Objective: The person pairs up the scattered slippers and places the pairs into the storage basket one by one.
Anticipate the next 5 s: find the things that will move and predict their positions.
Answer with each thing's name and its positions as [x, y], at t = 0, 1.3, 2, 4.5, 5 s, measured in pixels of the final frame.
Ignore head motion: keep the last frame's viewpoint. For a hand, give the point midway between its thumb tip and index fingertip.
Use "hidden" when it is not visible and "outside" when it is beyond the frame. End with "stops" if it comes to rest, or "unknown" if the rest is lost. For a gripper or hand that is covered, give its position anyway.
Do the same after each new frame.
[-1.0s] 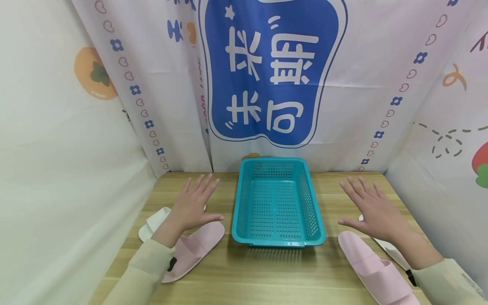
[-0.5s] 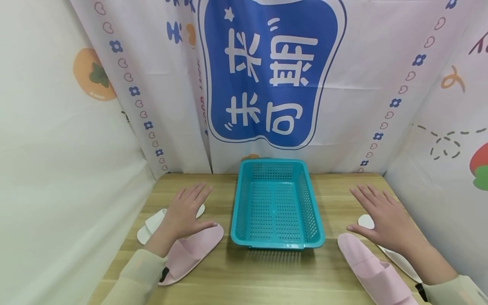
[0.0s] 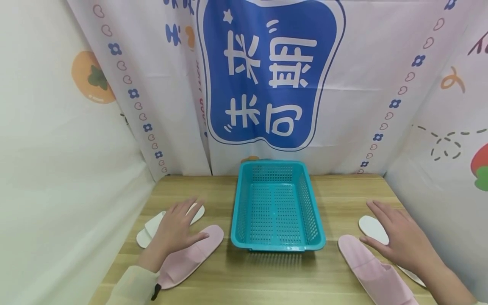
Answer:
left hand: [200, 217] [183, 245] [184, 249] [180, 255] [180, 254]
right hand: [356, 221] [365, 257] [362, 266] [373, 281] [372, 277]

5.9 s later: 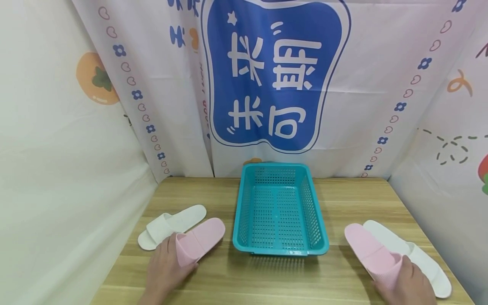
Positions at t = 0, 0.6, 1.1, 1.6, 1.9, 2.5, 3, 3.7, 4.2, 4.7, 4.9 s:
pink slipper: [191, 246] [190, 241] [190, 235] [191, 227] [193, 223] [199, 215] [202, 212] [207, 210] [212, 208] [216, 206] [218, 206]
pink slipper: [381, 262] [384, 254] [386, 245] [386, 239] [385, 235] [382, 227] [378, 223] [375, 219] [373, 217] [371, 215] [370, 214]
left hand: [180, 249] [178, 245] [177, 239] [178, 231] [179, 226] [184, 219] [190, 215] [196, 210] [200, 209] [205, 208] [208, 207]
right hand: [380, 270] [384, 260] [387, 252] [389, 245] [388, 242] [385, 233] [381, 229] [376, 225] [373, 222] [371, 220] [370, 219]

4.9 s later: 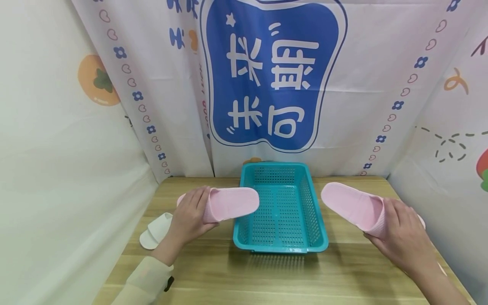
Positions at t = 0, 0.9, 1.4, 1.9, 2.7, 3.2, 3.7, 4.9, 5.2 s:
pink slipper: [218, 205] [230, 201] [234, 200] [237, 200] [242, 199] [244, 199] [247, 199] [255, 199] [256, 199]
pink slipper: [368, 211] [362, 210] [354, 209] [348, 206] [340, 207] [335, 206] [329, 207] [319, 209] [316, 209]
left hand: [208, 206] [219, 203] [223, 202] [227, 202] [231, 202] [234, 202] [237, 202] [246, 202] [247, 202]
right hand: [367, 216] [362, 214] [353, 213] [347, 211] [339, 211] [334, 210] [328, 211] [319, 212] [316, 213]

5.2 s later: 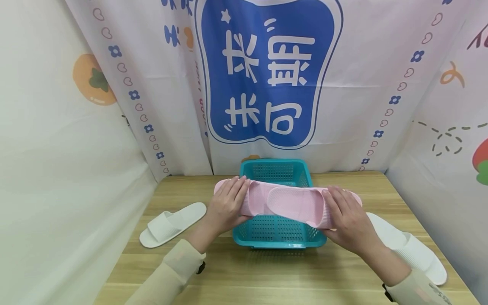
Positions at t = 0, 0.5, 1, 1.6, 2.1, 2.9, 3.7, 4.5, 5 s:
pink slipper: [255, 197] [257, 197] [256, 198] [258, 199] [260, 200] [261, 201] [264, 201] stops
pink slipper: [313, 205] [308, 206] [303, 206] [299, 206] [297, 206] [295, 207] [292, 206] stops
right hand: [314, 209] [307, 209] [303, 210] [301, 212] [300, 212] [297, 211] [294, 210] [292, 210] [289, 209]

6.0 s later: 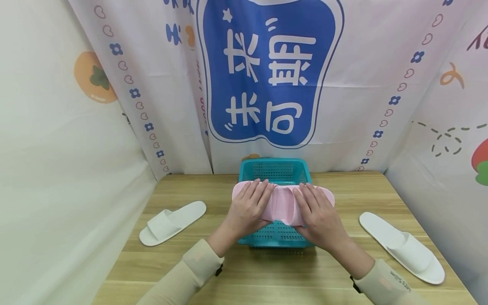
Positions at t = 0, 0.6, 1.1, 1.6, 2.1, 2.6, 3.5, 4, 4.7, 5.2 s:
right hand: [287, 208] [286, 207] [286, 207] [284, 209] [285, 209] [284, 210] [287, 220] [290, 226] stops

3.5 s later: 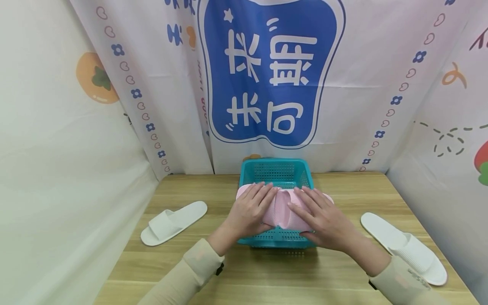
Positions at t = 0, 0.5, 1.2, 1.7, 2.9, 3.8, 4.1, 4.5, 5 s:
pink slipper: [274, 208] [273, 210] [273, 211] [273, 211] [273, 209] [277, 198] [277, 195] [278, 192] [279, 189]
pink slipper: [288, 209] [288, 212] [288, 213] [288, 212] [288, 212] [293, 206] [293, 202] [293, 200] [292, 197]
left hand: [270, 208] [270, 211] [271, 212] [270, 212] [268, 211] [249, 210] [243, 211] [240, 214] [236, 217]
right hand: [288, 221] [291, 226] [290, 227] [289, 227] [286, 225] [291, 219] [293, 216] [293, 214] [292, 212]

